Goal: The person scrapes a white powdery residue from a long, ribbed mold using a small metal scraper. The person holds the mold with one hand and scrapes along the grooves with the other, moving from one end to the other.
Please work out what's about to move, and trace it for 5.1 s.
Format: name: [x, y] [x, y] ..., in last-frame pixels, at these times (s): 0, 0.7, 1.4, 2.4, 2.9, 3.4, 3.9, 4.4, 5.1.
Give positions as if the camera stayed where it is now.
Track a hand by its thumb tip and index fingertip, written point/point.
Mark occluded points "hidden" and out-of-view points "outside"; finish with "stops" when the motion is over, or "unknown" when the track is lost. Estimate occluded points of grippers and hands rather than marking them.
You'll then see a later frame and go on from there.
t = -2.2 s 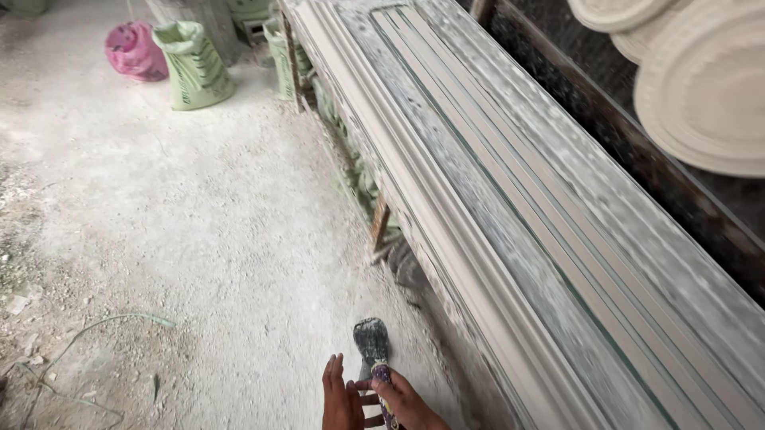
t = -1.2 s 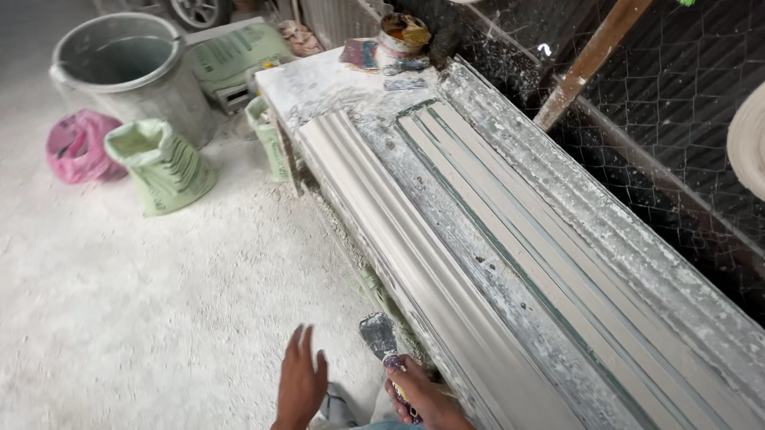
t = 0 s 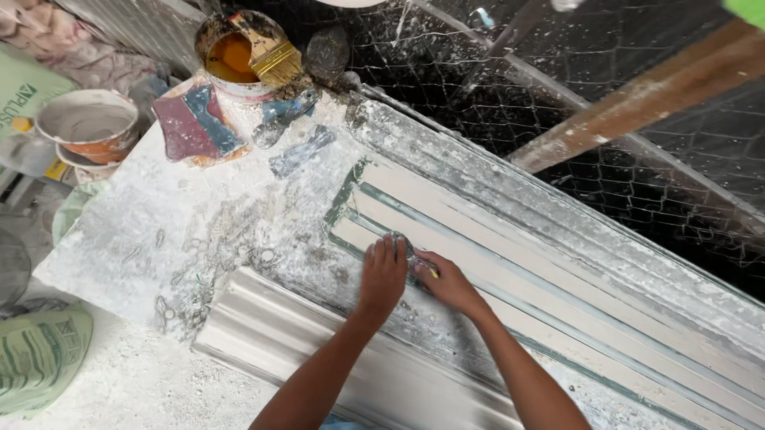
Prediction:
small metal scraper with purple and yellow handle: [414, 258] [383, 238] [379, 235] [376, 240] [395, 271] [338, 241] [380, 249] [401, 256] [358, 232]
left hand: [398, 257]/[395, 233] [379, 251]/[374, 225] [372, 245]/[368, 219] [372, 252]/[365, 223] [406, 263]/[415, 232] [343, 246]/[376, 258] [381, 249]/[405, 266] [405, 265]/[424, 274] [371, 243]/[391, 259]
right hand: [415, 264]/[414, 249] [392, 253]/[392, 237] [384, 248]/[385, 230] [380, 253]/[383, 235] [380, 325]/[391, 293] [505, 342]/[534, 330] stops

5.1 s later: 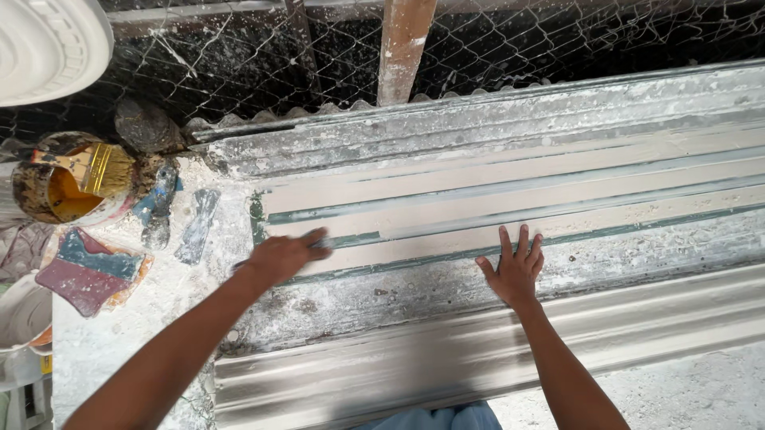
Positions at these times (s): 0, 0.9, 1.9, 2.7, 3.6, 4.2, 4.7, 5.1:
small metal scraper with purple and yellow handle: [285, 254] [258, 264] [332, 253] [333, 253] [356, 249] [427, 244] [438, 239] [416, 236]
left hand: [303, 255]/[333, 255] [254, 265]/[305, 260] [345, 253]/[377, 250] [349, 252]/[377, 250] [378, 250]/[405, 249] [428, 249]/[459, 246] [448, 243]/[469, 240] [430, 240]/[456, 238]
right hand: [475, 257]/[501, 225] [476, 261]/[500, 228] [476, 262]/[501, 228] [478, 261]/[502, 228] [474, 263]/[497, 232] [511, 258]/[529, 224] [549, 247]/[596, 210] [549, 247]/[603, 210]

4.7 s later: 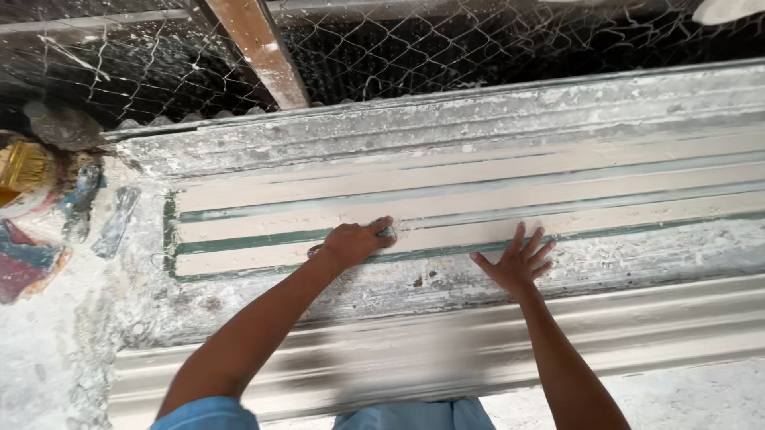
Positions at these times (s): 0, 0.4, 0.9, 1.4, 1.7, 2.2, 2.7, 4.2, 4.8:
small metal scraper with purple and yellow handle: [355, 242] [330, 238] [327, 240] [355, 246] [372, 238] [400, 235] [403, 237] [446, 227] [420, 236]
left hand: [365, 246]/[388, 245] [344, 243]/[373, 242] [340, 242]/[361, 243] [364, 248]/[390, 248] [386, 241]/[406, 239] [414, 241]/[433, 240] [418, 243]/[440, 240] [460, 233]/[476, 233] [432, 237]/[459, 236]
right hand: [468, 254]/[520, 219] [469, 254]/[527, 218] [470, 256]/[528, 220] [472, 255]/[528, 218] [473, 256]/[530, 222] [475, 257]/[534, 223] [475, 257]/[534, 224] [470, 257]/[524, 226] [520, 268]/[523, 238]

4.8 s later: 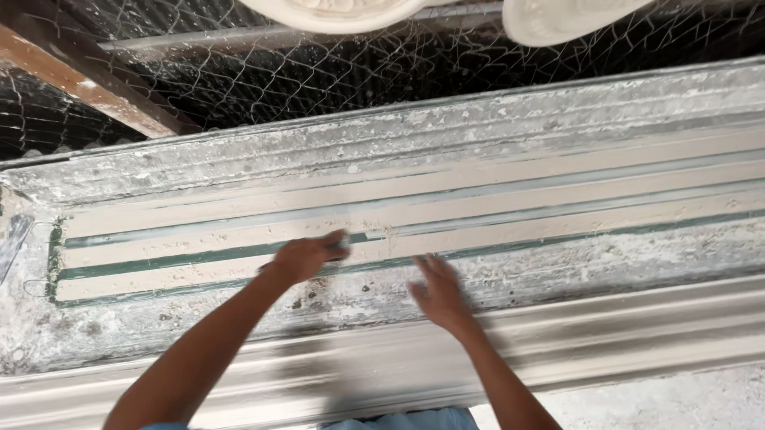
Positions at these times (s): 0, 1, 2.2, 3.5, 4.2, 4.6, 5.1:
small metal scraper with purple and yellow handle: [307, 256] [297, 252] [325, 252] [400, 240] [368, 247] [372, 243] [360, 253]
left hand: [320, 256]/[349, 254] [324, 246]/[349, 249] [342, 253]/[364, 252] [410, 244]/[431, 242] [388, 251]/[403, 248] [385, 245]/[414, 245] [391, 245]/[413, 241]
right hand: [410, 285]/[416, 255] [452, 244]/[493, 204] [454, 247]/[496, 209] [454, 244]/[496, 206] [450, 247]/[490, 209] [458, 256]/[488, 214] [542, 232]/[563, 198]

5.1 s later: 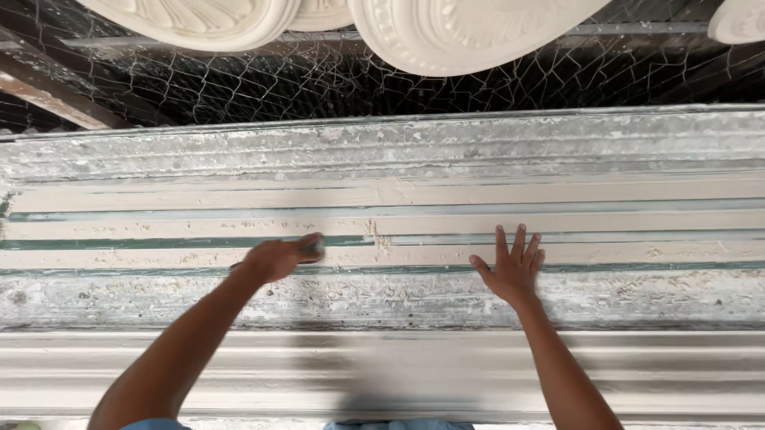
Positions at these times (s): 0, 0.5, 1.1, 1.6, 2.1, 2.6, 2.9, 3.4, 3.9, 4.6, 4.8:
small metal scraper with purple and yellow handle: [280, 258] [300, 256] [335, 250] [343, 254] [375, 249] [376, 244] [370, 248] [372, 258] [383, 254] [428, 242] [419, 244]
left hand: [313, 254]/[338, 252] [323, 255]/[353, 255] [346, 250]/[377, 257] [363, 257]/[383, 261] [391, 254]/[403, 258] [392, 248]/[414, 252] [385, 251]/[410, 251] [380, 259]/[415, 257] [394, 253]/[425, 254] [443, 244]/[462, 248] [433, 249]/[453, 252]
right hand: [470, 258]/[498, 226] [470, 259]/[498, 228] [471, 257]/[501, 224] [471, 255]/[503, 222] [473, 255]/[505, 222] [469, 258]/[499, 225] [462, 260]/[491, 226] [463, 266]/[481, 231] [513, 257]/[535, 224] stops

